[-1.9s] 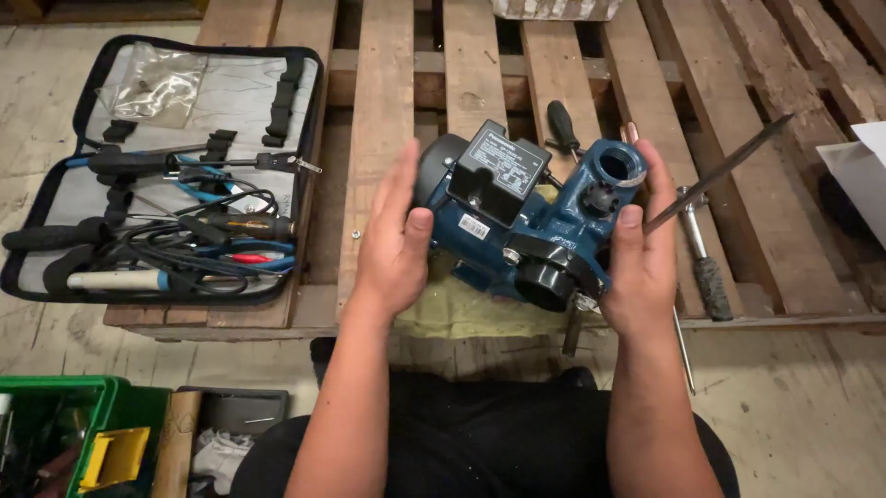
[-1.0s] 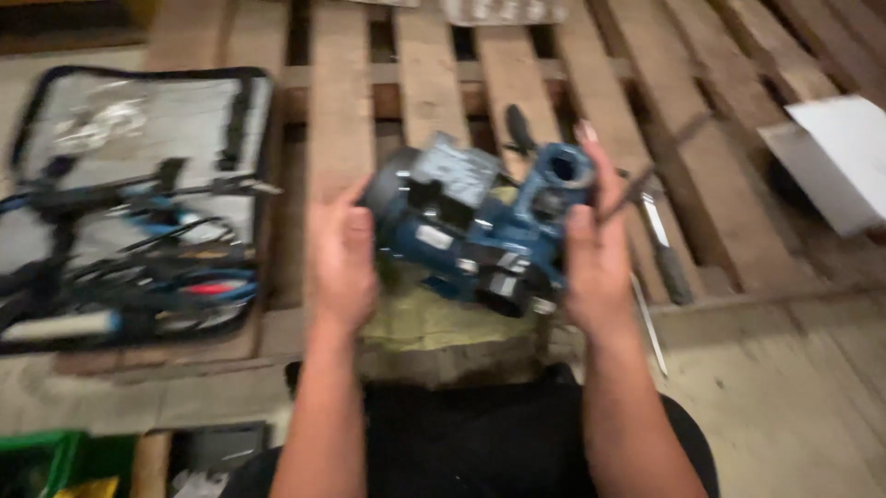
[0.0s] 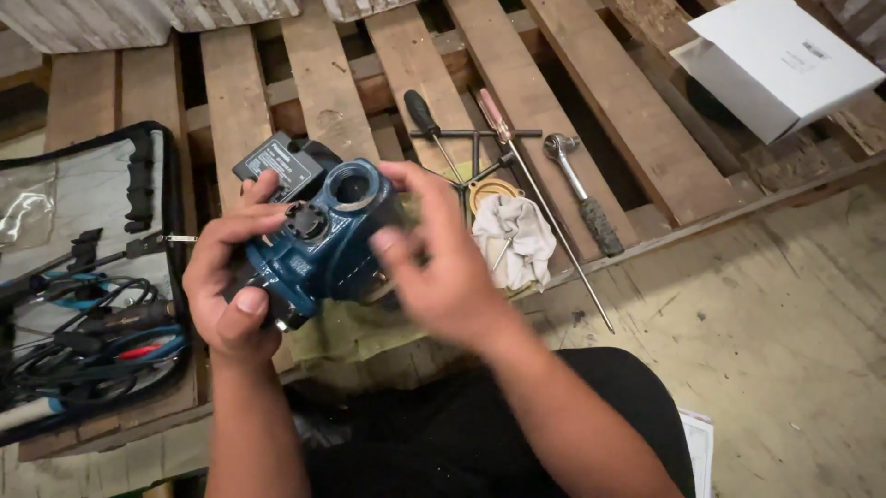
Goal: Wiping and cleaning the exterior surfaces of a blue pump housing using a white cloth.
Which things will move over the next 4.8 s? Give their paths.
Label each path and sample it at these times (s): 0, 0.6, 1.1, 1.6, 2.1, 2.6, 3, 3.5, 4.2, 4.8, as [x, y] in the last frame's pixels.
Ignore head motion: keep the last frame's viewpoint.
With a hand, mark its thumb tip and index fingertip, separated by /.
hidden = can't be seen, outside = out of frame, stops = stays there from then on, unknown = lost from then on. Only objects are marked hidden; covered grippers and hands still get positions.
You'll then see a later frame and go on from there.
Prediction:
blue water pump: [316, 232] [318, 229] [277, 232] [301, 200] [293, 203] [295, 184] [308, 192] [294, 179] [276, 170] [258, 170]
flat screwdriver with dark green handle: [395, 221] [574, 142] [543, 147] [530, 152] [439, 135] stops
left hand: [258, 290]/[279, 224] [325, 278]/[263, 241] [237, 294]/[207, 255] [284, 234]/[238, 188] [291, 235]/[236, 199] [273, 190]/[222, 157] [233, 141]/[203, 129] [191, 156]/[96, 96] [387, 253]/[278, 179] [373, 268]/[267, 190]
right hand: [380, 233]/[385, 166] [585, 178]/[587, 142] [560, 175]/[561, 153] [559, 175]/[554, 164] [473, 177]/[476, 159] [345, 138]/[346, 105] [320, 83]/[351, 95] [244, 65]/[304, 80] [237, 64]/[310, 62] [351, 112]/[349, 97]

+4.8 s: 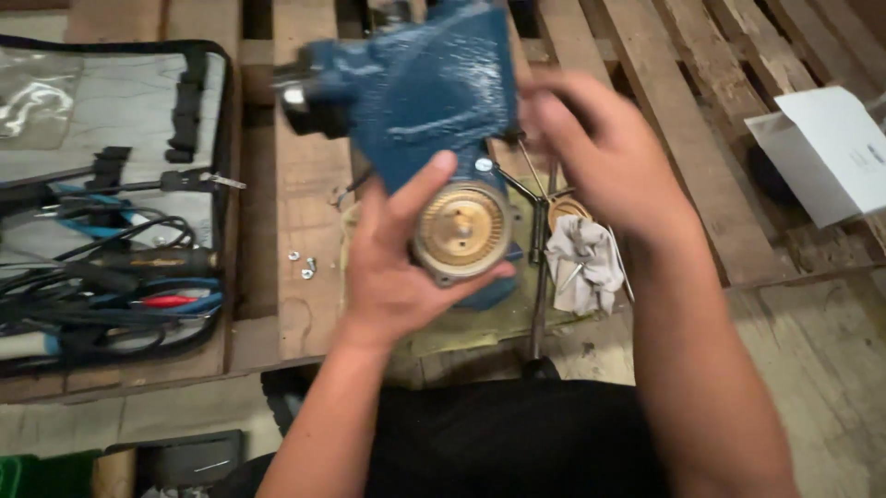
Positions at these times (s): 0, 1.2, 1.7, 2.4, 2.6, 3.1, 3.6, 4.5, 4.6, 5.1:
blue water pump: [429, 138] [412, 131] [417, 134] [409, 166] [396, 170] [381, 191] [371, 191] [422, 188] [421, 185] [431, 189]
round brass cover: [568, 213] [593, 195] [631, 189] [571, 220] stops
left hand: [509, 272]/[446, 164] [492, 254]/[414, 152] [491, 256]/[416, 153] [443, 295]/[391, 191] [427, 295]/[375, 200] [401, 283]/[316, 225] [386, 292]/[298, 230] [369, 203]/[332, 160] [367, 199]/[331, 163] [387, 211]/[341, 156]
right hand: [540, 103]/[516, 84] [578, 218]/[600, 167] [660, 182]/[612, 170] [555, 239]/[573, 190] [561, 198]/[560, 181] [482, 207]/[484, 156] [473, 212]/[476, 168] [525, 200]/[539, 165] [523, 195]/[534, 158] [572, 193]/[565, 185]

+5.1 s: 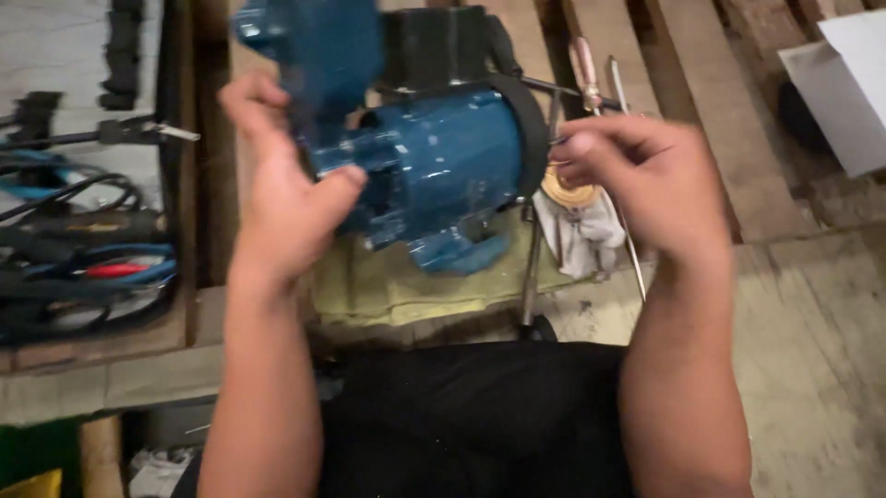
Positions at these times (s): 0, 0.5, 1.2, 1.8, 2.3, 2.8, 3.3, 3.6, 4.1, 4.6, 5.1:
blue water pump: [399, 138] [396, 138] [415, 145] [370, 135] [376, 128] [369, 134] [376, 142] [380, 139] [380, 142] [387, 144] [371, 149]
white cloth: [581, 232] [581, 232] [581, 232] [581, 232] [581, 232] [581, 232] [581, 232] [574, 239] [596, 233] [673, 217] [432, 187]
small metal pin: [576, 241] [576, 241] [565, 247] [544, 220] [528, 197] [426, 293] [441, 284] stops
left hand: [347, 167]/[283, 97] [332, 173]/[278, 120] [358, 183]/[301, 123] [312, 173]/[259, 119] [308, 174]/[254, 124] [309, 173]/[251, 117] [322, 178]/[256, 125] [319, 179]/[259, 129] [317, 182]/[254, 133] [332, 180]/[259, 127] [326, 184]/[255, 127]
right hand: [572, 140]/[563, 130] [589, 231]/[605, 229] [573, 250]/[572, 249] [578, 184]/[580, 174] [534, 214]/[538, 214] [436, 294]/[441, 289] [618, 228]/[631, 240] [595, 229]/[605, 233] [669, 191]/[668, 186] outside/[835, 117] [477, 196]/[467, 176]

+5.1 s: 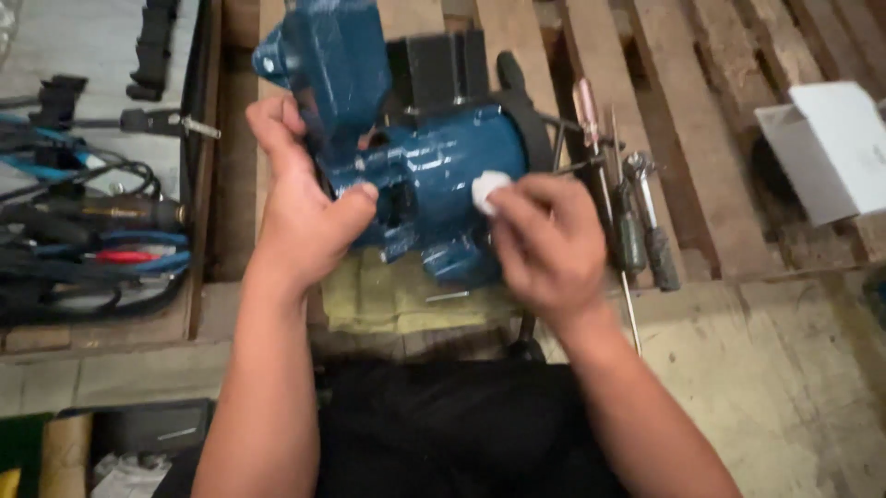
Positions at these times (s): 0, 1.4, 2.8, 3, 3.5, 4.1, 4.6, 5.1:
blue water pump: [408, 159] [415, 148] [403, 143] [406, 145] [411, 153] [410, 150] [432, 153] [404, 151]
white cloth: [490, 191] [520, 186] [528, 177] [518, 199] [532, 139] [453, 165] [531, 190] [521, 210]
left hand: [362, 188]/[303, 128] [357, 183]/[296, 139] [366, 184]/[296, 131] [362, 185]/[292, 133] [376, 197]/[304, 140] [393, 204]/[326, 138] [403, 206]/[336, 134] [363, 190]/[297, 137]
right hand: [500, 211]/[494, 192] [495, 201]/[493, 192] [501, 185]/[502, 177] [489, 203]/[491, 197] [506, 153]/[514, 146] [450, 181]/[435, 171] [502, 211]/[503, 199] [492, 203]/[493, 195]

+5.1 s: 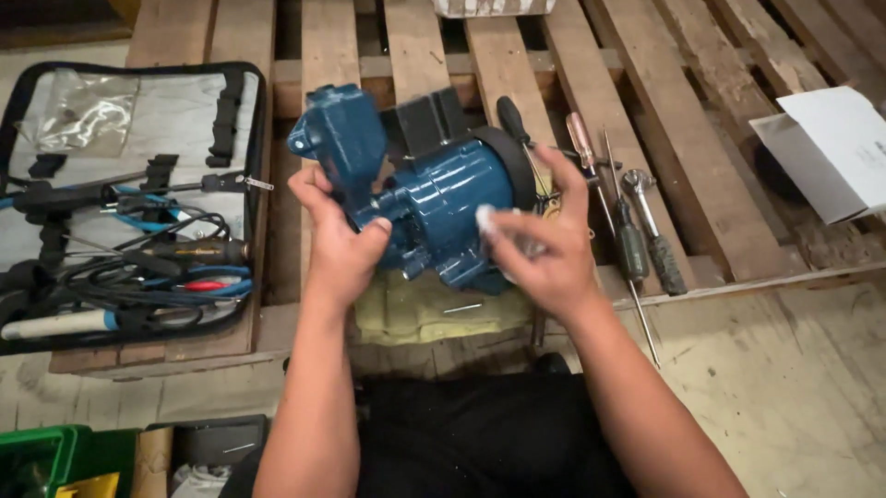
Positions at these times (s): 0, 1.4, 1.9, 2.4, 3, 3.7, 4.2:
white cloth: [489, 221] [505, 231] [509, 225] [503, 226] [509, 220] [496, 213] [514, 224]
right hand: [487, 222]/[487, 216] [491, 228]/[514, 149] [495, 220]/[524, 146] [490, 226]/[538, 134] [498, 216]/[545, 133] [482, 219]/[545, 139] [507, 207]/[548, 147]

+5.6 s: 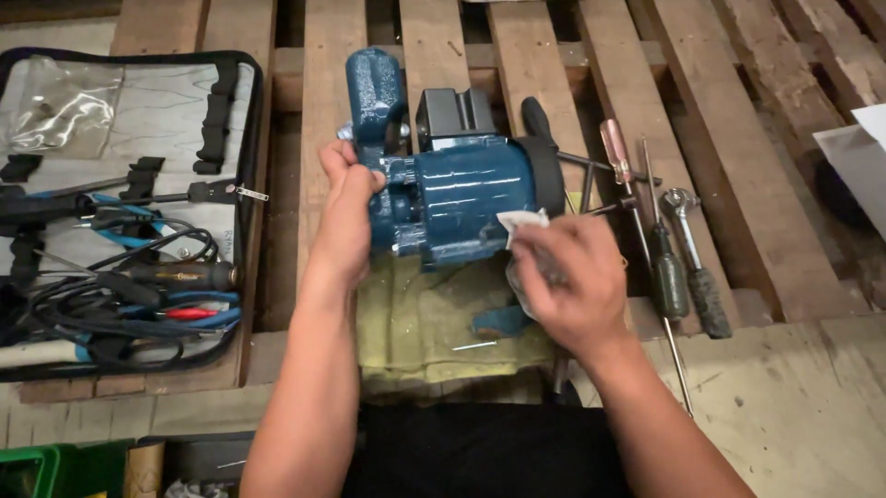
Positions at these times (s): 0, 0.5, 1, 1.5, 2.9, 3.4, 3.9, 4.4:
white cloth: [522, 235] [537, 264] [529, 259] [529, 258] [560, 268] [503, 210] [512, 218] [514, 214]
left hand: [384, 181]/[361, 156] [375, 172]/[355, 161] [475, 256]/[464, 243] [466, 261]/[457, 242] [472, 267]/[466, 246] stops
right hand: [515, 246]/[518, 232] [543, 232]/[542, 212] [535, 240]/[522, 234] [534, 244]/[528, 234] [595, 211]/[595, 200] [499, 226]/[488, 224] [502, 228]/[499, 230] [506, 224]/[500, 228]

